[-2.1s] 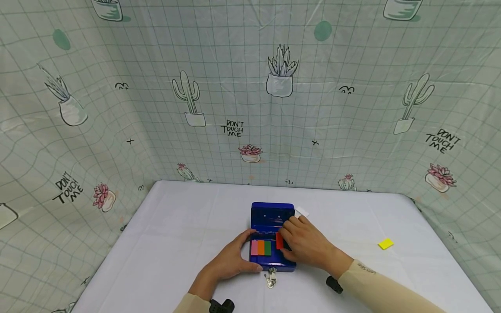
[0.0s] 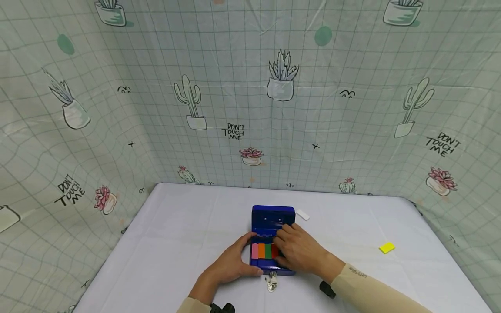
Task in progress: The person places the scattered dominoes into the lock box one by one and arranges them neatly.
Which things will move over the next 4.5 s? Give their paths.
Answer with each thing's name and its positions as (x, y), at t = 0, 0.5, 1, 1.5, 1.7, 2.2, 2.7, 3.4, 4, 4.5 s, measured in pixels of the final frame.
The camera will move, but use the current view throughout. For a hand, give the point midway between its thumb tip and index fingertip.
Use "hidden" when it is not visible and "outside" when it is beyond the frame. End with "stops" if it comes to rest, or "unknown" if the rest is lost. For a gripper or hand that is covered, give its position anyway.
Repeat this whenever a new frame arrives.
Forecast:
white domino: (303, 215) (303, 215) (303, 215) (302, 214) (303, 215) (311, 222) stops
right hand: (277, 249) (289, 240) (307, 222) (309, 222) (310, 223) (318, 235) (315, 222) stops

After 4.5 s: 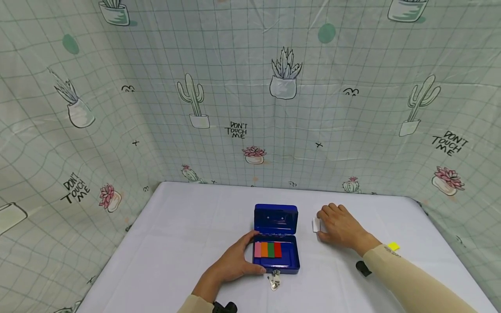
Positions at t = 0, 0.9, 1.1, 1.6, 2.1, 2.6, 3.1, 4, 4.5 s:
white domino: (315, 225) (313, 228) (311, 231) (301, 238) (296, 241) (291, 244) (286, 246) (284, 250) (284, 250)
right hand: (320, 224) (317, 227) (314, 230) (305, 236) (300, 239) (295, 243) (291, 246) (288, 249) (288, 250)

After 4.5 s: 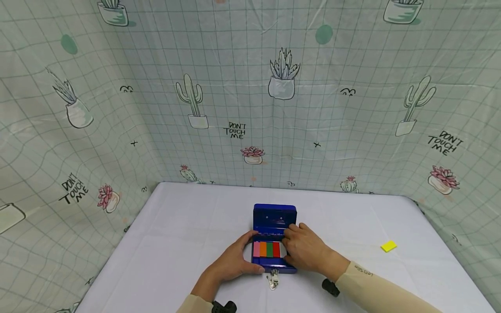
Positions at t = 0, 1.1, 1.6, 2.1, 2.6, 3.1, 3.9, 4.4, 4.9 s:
right hand: (287, 249) (289, 244) (308, 234) (337, 236) (367, 241) (385, 243) (391, 246) (388, 243) (387, 242)

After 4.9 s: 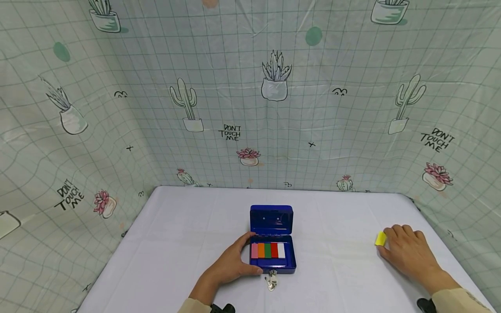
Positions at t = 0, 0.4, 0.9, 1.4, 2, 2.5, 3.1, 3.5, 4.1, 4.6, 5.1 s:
yellow domino: (380, 239) (372, 237) (357, 236) (343, 238) (328, 239) (316, 240) (299, 240) (288, 245) (284, 248) stops
right hand: (383, 240) (374, 238) (360, 236) (346, 237) (332, 238) (319, 239) (303, 239) (292, 243) stops

